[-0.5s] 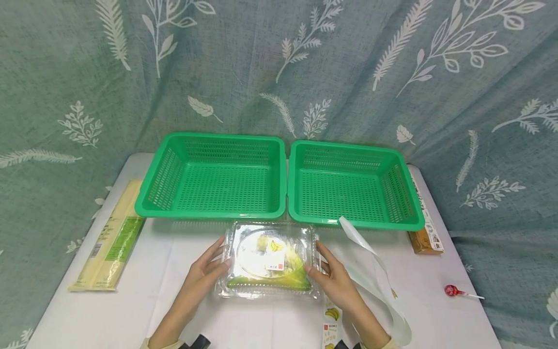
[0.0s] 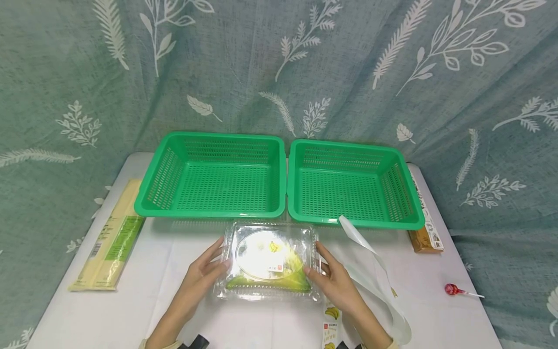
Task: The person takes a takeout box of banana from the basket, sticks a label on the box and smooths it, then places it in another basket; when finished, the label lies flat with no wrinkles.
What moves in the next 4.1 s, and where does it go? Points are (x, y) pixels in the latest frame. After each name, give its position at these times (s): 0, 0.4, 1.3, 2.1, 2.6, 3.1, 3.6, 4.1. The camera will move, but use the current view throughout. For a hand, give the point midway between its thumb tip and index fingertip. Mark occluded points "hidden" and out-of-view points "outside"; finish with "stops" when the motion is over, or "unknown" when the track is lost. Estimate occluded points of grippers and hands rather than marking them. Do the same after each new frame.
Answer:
clear plastic box of bananas: (269, 261) (270, 262) (279, 261) (310, 211) (335, 183) (346, 172) (343, 182) (340, 181)
left hand: (216, 247) (215, 250) (219, 251) (249, 202) (282, 171) (300, 162) (306, 175) (304, 173)
right hand: (300, 252) (304, 254) (317, 255) (351, 210) (366, 176) (370, 162) (365, 175) (361, 175)

